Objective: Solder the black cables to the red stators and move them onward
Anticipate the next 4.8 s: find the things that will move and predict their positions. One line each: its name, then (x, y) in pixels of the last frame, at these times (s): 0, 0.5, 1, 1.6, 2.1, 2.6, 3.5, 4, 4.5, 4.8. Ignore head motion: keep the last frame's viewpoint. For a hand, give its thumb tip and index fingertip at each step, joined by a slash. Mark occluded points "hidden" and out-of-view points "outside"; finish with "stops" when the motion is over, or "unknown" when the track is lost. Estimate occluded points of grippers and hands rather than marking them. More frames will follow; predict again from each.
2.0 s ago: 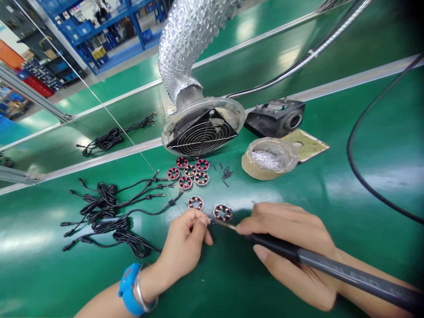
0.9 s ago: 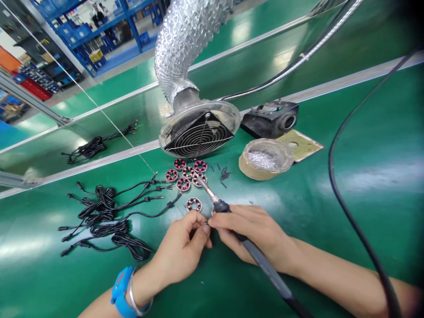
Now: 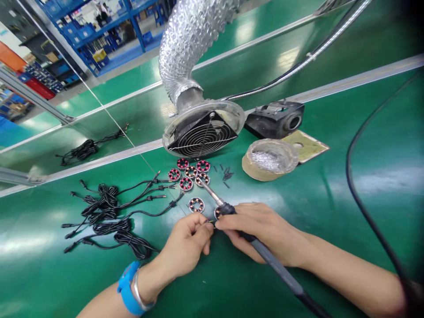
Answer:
soldering iron: (254, 241) (250, 224) (306, 247) (299, 254) (314, 252) (309, 234) (239, 240) (237, 247) (236, 227) (235, 229)
red stator: (220, 213) (218, 212) (218, 211) (218, 211) (218, 211) (218, 212) (215, 230) (213, 241) (231, 257) (231, 257)
red stator: (196, 206) (196, 206) (196, 206) (196, 206) (196, 206) (196, 206) (196, 206) (196, 206) (213, 220) (211, 220)
black cable: (136, 245) (137, 244) (138, 244) (139, 243) (139, 243) (135, 243) (130, 245) (122, 248) (119, 245) (119, 245)
solder wire: (126, 136) (128, 135) (128, 135) (130, 136) (129, 135) (123, 139) (130, 127) (127, 126) (123, 128) (135, 127)
left hand: (217, 221)/(208, 237) (212, 213)/(203, 227) (213, 213)/(203, 228) (211, 214)/(204, 228) (211, 216)/(204, 229) (207, 212)/(203, 223) (210, 232)/(211, 240) (192, 246)/(209, 241) (193, 217)/(202, 227) (208, 222)/(202, 218)
right hand: (231, 225)/(218, 226) (222, 217)/(212, 205) (263, 238)/(241, 229) (263, 243)/(241, 237) (272, 234)/(250, 224) (265, 208)/(260, 207) (220, 223)/(211, 231) (222, 233)/(208, 234) (216, 225)/(212, 209) (216, 225)/(207, 214)

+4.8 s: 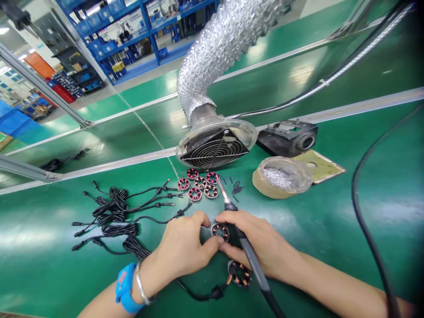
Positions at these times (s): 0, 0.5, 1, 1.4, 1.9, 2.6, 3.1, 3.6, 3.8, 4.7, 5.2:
soldering iron: (245, 244) (246, 245) (247, 245) (245, 245) (244, 239) (262, 262) (251, 227) (248, 236) (241, 249) (288, 235) (295, 229)
red stator: (220, 232) (222, 234) (221, 232) (221, 232) (224, 228) (222, 246) (225, 234) (227, 224) (228, 224) (230, 221) (231, 219)
black cable: (136, 248) (136, 248) (136, 248) (136, 248) (136, 248) (136, 248) (133, 239) (133, 239) (134, 239) (137, 235) (141, 234)
solder wire: (152, 135) (153, 136) (149, 130) (139, 134) (143, 135) (128, 120) (144, 132) (150, 127) (152, 128) (149, 133) (150, 140)
left hand: (217, 234)/(211, 229) (215, 226)/(211, 230) (215, 234)/(207, 239) (218, 237)/(207, 242) (184, 214)/(182, 214) (220, 230)/(216, 247) (214, 219)/(213, 229) (209, 219)/(206, 229) (212, 227)/(209, 236) (210, 219)/(207, 225) (210, 218)/(207, 226)
right hand: (226, 238)/(217, 226) (226, 238)/(218, 225) (230, 238)/(219, 226) (231, 237)/(219, 227) (231, 232)/(219, 221) (230, 239)/(222, 245) (221, 218)/(222, 207) (219, 227)/(216, 219) (219, 227)/(208, 224) (248, 215)/(233, 197) (260, 223)/(251, 224)

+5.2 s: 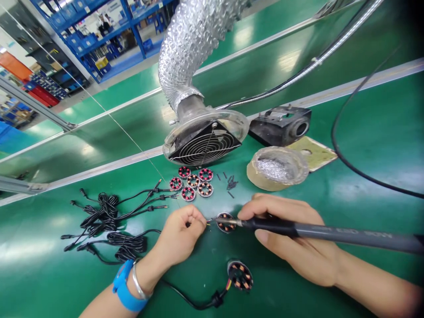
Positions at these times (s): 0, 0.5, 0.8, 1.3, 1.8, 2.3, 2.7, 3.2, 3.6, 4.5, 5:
soldering iron: (295, 230) (292, 234) (301, 240) (302, 240) (249, 237) (249, 234) (245, 231) (271, 238) (312, 251) (321, 257) (282, 241)
solder wire: (132, 141) (135, 143) (136, 143) (135, 143) (130, 145) (127, 146) (125, 147) (124, 147) (123, 147) (126, 148) (121, 150)
left hand: (204, 220)/(202, 229) (205, 220)/(203, 229) (206, 221)/(202, 230) (205, 221)/(203, 230) (210, 224)/(207, 235) (218, 223)/(211, 234) (212, 225)/(208, 232) (211, 224)/(206, 231) (210, 224)/(208, 232) (210, 223)/(209, 232) (212, 218)/(206, 232)
right hand: (256, 224)/(247, 227) (256, 229)/(244, 232) (262, 232)/(247, 235) (257, 229)/(241, 224) (222, 222)/(210, 223) (224, 222)/(215, 222) (224, 225)/(212, 216) (239, 224)/(219, 211) (270, 246)/(250, 241) (275, 247)/(255, 240) (241, 219)/(227, 212)

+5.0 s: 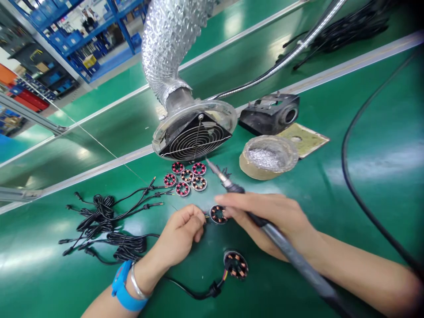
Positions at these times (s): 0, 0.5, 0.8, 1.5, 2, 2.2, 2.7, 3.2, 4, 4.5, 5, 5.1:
soldering iron: (270, 229) (249, 236) (245, 237) (244, 222) (308, 239) (304, 245) (297, 248) (312, 250) (306, 267) (316, 255) (301, 222) (266, 227)
solder wire: (109, 151) (121, 145) (109, 146) (109, 148) (116, 149) stops
left hand: (205, 212)/(201, 226) (207, 218)/(207, 233) (213, 216)/(205, 231) (210, 216)/(205, 227) (213, 214)/(207, 227) (212, 214)/(207, 226) (212, 215)/(207, 227) (212, 216)/(208, 228) (212, 216)/(209, 228) (214, 216)/(209, 228) stops
right hand: (232, 211)/(217, 205) (223, 223)/(208, 223) (222, 219)/(209, 221) (221, 217)/(209, 208) (255, 227)/(231, 214) (264, 236)/(240, 232) (260, 237)/(238, 234) (268, 238)/(242, 231) (265, 249)/(243, 246) (265, 231)/(247, 222) (259, 202)/(254, 205) (237, 209)/(231, 210)

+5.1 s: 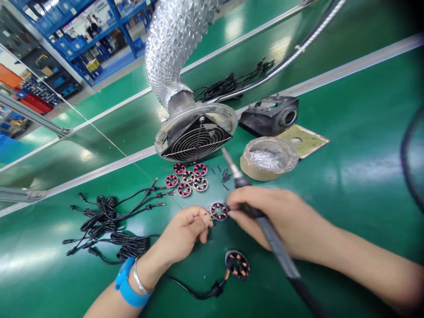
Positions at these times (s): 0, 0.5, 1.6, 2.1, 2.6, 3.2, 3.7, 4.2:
soldering iron: (266, 226) (245, 227) (235, 231) hidden hidden (107, 123) (105, 160) (207, 178)
red stator: (219, 211) (219, 212) (216, 223) hidden hidden hidden hidden hidden
black cable: (131, 246) (131, 244) (133, 248) (150, 256) (101, 249) (77, 157) (42, 167) (42, 167)
solder wire: (118, 148) (122, 148) (162, 131) (114, 144) (57, 63) (62, 40) (19, 73) (47, 107)
left hand: (217, 215)/(210, 226) (210, 222)/(204, 230) (191, 243)/(211, 223) (132, 281)/(137, 248) (64, 276)/(69, 262) (60, 200)/(71, 205) (60, 201)/(74, 206) (78, 195)/(87, 201)
right hand: (238, 209)/(232, 209) (226, 217)/(219, 219) (218, 214)/(207, 215) unknown

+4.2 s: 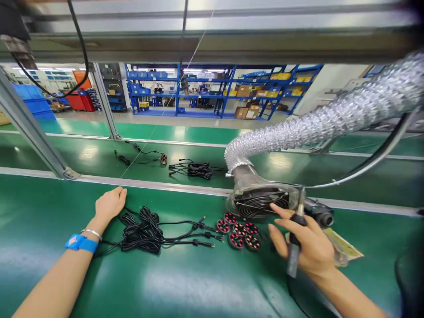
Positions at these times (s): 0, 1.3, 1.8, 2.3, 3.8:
soldering iron: (295, 238) hidden hidden hidden outside
bunch of black cables: (199, 170) (186, 165) (136, 143) (163, 278) (179, 261)
solder wire: (159, 122) hidden hidden (200, 196) (221, 173)
red stator: (252, 243) (252, 243) (252, 243) (252, 243) (279, 302)
left hand: (124, 190)/(122, 199) (217, 168)/(212, 164) (147, 112)/(140, 104) (209, 264)/(204, 263) (272, 285)/(270, 305)

